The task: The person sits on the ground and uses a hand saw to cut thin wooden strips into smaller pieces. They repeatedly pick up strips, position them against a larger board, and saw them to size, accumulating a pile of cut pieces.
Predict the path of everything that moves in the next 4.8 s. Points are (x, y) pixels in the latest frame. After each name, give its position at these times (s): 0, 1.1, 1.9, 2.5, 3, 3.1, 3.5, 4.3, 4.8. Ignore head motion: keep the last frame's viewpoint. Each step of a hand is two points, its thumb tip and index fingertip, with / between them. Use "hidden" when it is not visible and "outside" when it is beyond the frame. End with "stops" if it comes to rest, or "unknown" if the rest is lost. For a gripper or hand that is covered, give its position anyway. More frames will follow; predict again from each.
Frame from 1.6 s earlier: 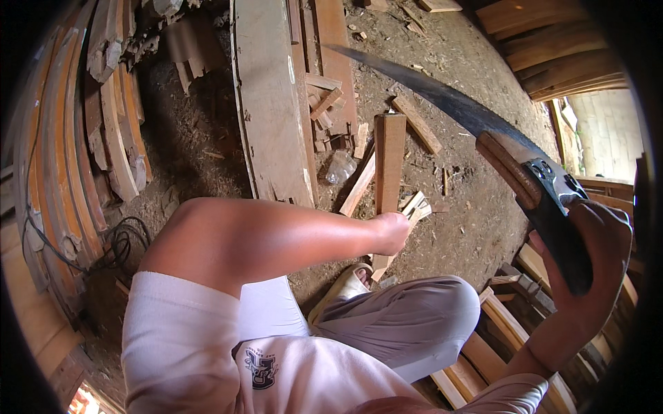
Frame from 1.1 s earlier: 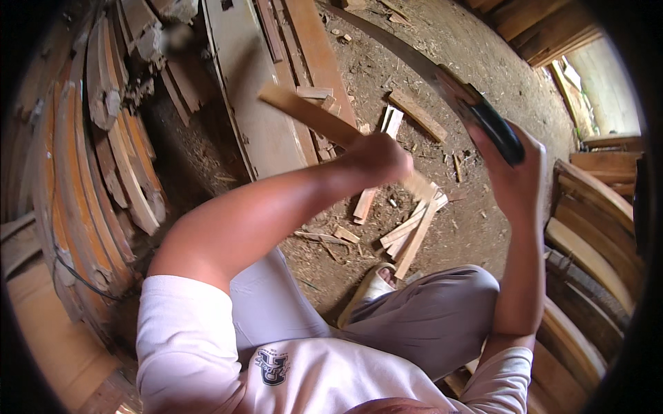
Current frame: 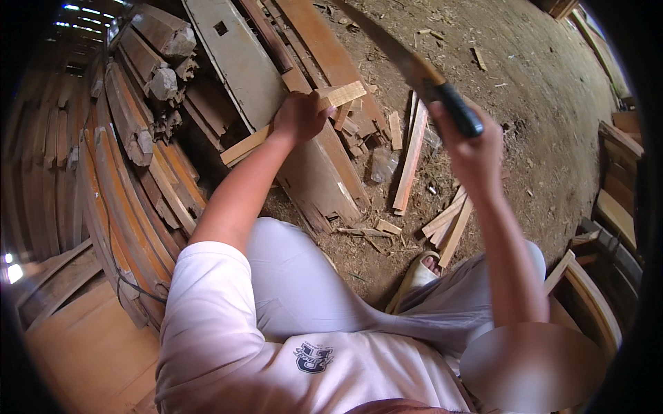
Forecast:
hand saw with black handle: (416, 70) (357, 138) (366, 150) (359, 131) (366, 141) (354, 125) (373, 151) (346, 100) (377, 171)
left hand: (332, 108)/(314, 104) (318, 113)/(310, 113) (321, 113)/(309, 112) (316, 112)/(310, 112) (310, 111)/(310, 114) (311, 111)/(310, 113) (320, 112)/(309, 111) (326, 109)/(318, 106) (315, 106)/(313, 109)
right hand: (435, 113)/(441, 111) (384, 203)/(383, 199) (395, 213)/(394, 210) (390, 198)/(389, 196) (395, 203)/(394, 201) (383, 190)/(382, 188) (402, 213)/(402, 211) (366, 159)/(365, 157) (404, 240)/(404, 238)

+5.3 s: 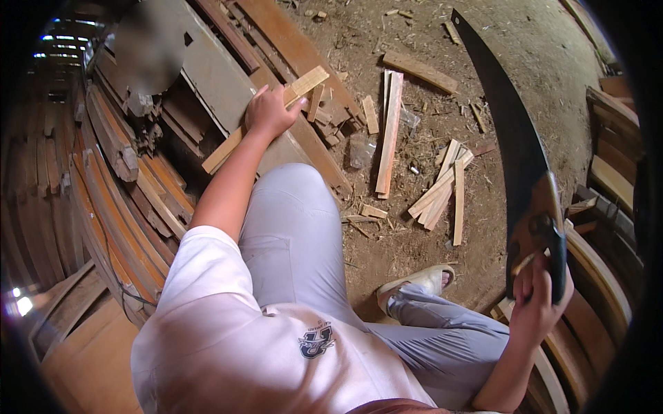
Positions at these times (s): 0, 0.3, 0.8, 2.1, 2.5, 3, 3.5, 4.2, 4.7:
hand saw with black handle: (523, 166) (530, 183) (543, 192) (385, 88) (312, 84) (312, 87) (342, 134) (316, 126) (313, 124)
flat light wooden strip: (264, 117) (258, 115) (292, 114) (264, 120) (266, 120) (268, 117) (274, 122) (269, 125) (272, 132)
left hand: (298, 102)/(282, 96) (286, 100)/(279, 91) (347, 51)/(339, 35) (289, 108)/(284, 92) (292, 108)/(283, 99) (286, 102)/(284, 94) (276, 108)/(280, 113) (295, 109)/(284, 96) (289, 115)/(282, 108)
right hand: (545, 260)/(539, 260) (549, 235)/(543, 236) (554, 240)/(548, 241) (433, 169)/(435, 167) (338, 134)/(338, 133) (333, 134)/(333, 132) (374, 204)/(375, 203) (355, 190)/(355, 186) (346, 188)/(354, 185)

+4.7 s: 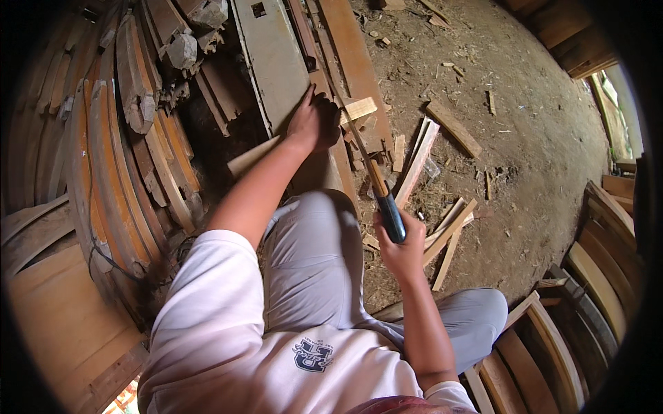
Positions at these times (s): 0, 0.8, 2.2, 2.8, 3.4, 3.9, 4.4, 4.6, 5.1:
hand saw with black handle: (363, 150) (370, 157) (385, 204) (387, 141) (357, 124) (378, 188) (380, 184) (360, 133) (379, 190)
left hand: (327, 126)/(322, 117) (333, 129)/(317, 121) (339, 132)/(317, 126) (338, 131)/(323, 121) (340, 130)/(333, 120) (334, 135)/(318, 127) (332, 133)/(317, 128) (336, 131)/(324, 120) (335, 136)/(317, 127)
right hand: (375, 219)/(381, 218) (389, 220)/(399, 232) (403, 276)/(412, 280) (397, 194)/(399, 210) (368, 173)/(375, 193) (397, 250)/(401, 265) (394, 242)/(399, 255) (372, 193)/(376, 206) (391, 248)/(396, 254)

